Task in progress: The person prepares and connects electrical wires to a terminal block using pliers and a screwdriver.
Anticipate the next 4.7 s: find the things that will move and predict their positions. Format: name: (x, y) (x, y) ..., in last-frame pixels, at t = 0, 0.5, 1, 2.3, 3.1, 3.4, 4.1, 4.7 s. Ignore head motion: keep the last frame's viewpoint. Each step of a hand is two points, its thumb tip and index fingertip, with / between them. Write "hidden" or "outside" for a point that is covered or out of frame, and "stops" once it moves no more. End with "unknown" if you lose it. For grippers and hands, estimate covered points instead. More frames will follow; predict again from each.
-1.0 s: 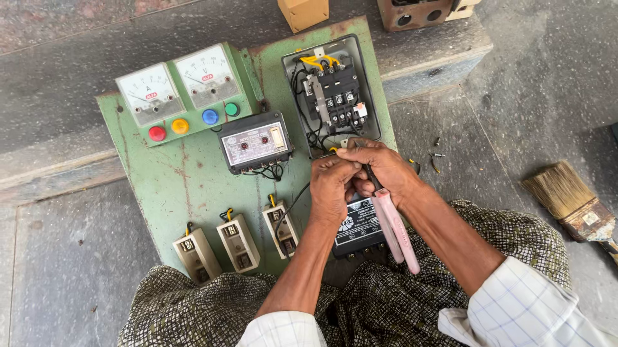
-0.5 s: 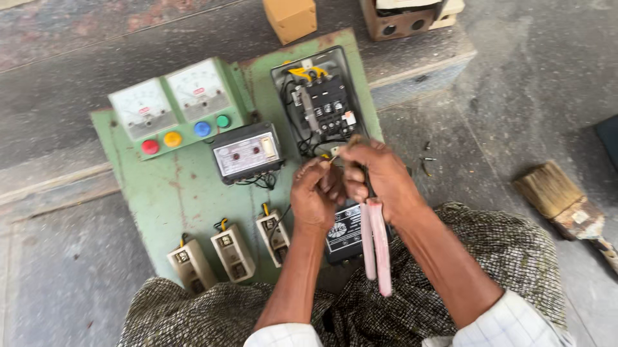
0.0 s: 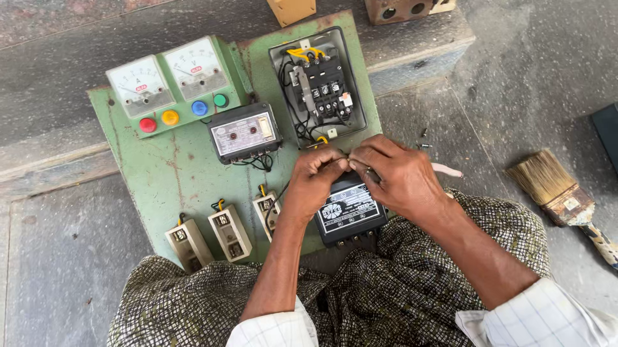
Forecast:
pink-handled pliers: (425, 169) (401, 222) (383, 226) (426, 199) (407, 225) (412, 230) (411, 208) (416, 219)
black wire: (285, 191) (286, 193) (289, 187) (289, 187) (293, 178) stops
left hand: (348, 162)/(349, 168) (347, 163)/(349, 160) (343, 167)/(349, 163) (352, 168)/(351, 167) (354, 168)/(354, 167) (352, 173)/(353, 173) (352, 178)/(354, 175) (347, 178)/(352, 175)
right hand: (359, 168)/(355, 154) (371, 155)/(366, 162) (360, 161)/(359, 171) (360, 174)/(362, 167) (396, 215)/(376, 208) (402, 258)/(396, 217) (430, 221)/(420, 188) (413, 251)/(415, 204)

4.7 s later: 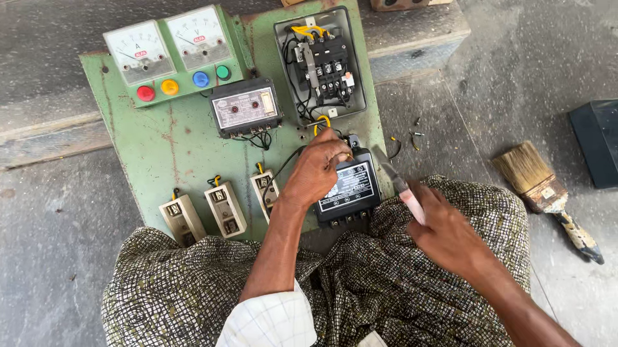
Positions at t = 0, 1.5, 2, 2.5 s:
pink-handled pliers: (409, 200) (399, 196) (393, 222) (401, 198)
right hand: (406, 230)/(408, 186) (421, 212)/(415, 172) (386, 236)/(359, 213) (419, 219)/(418, 175)

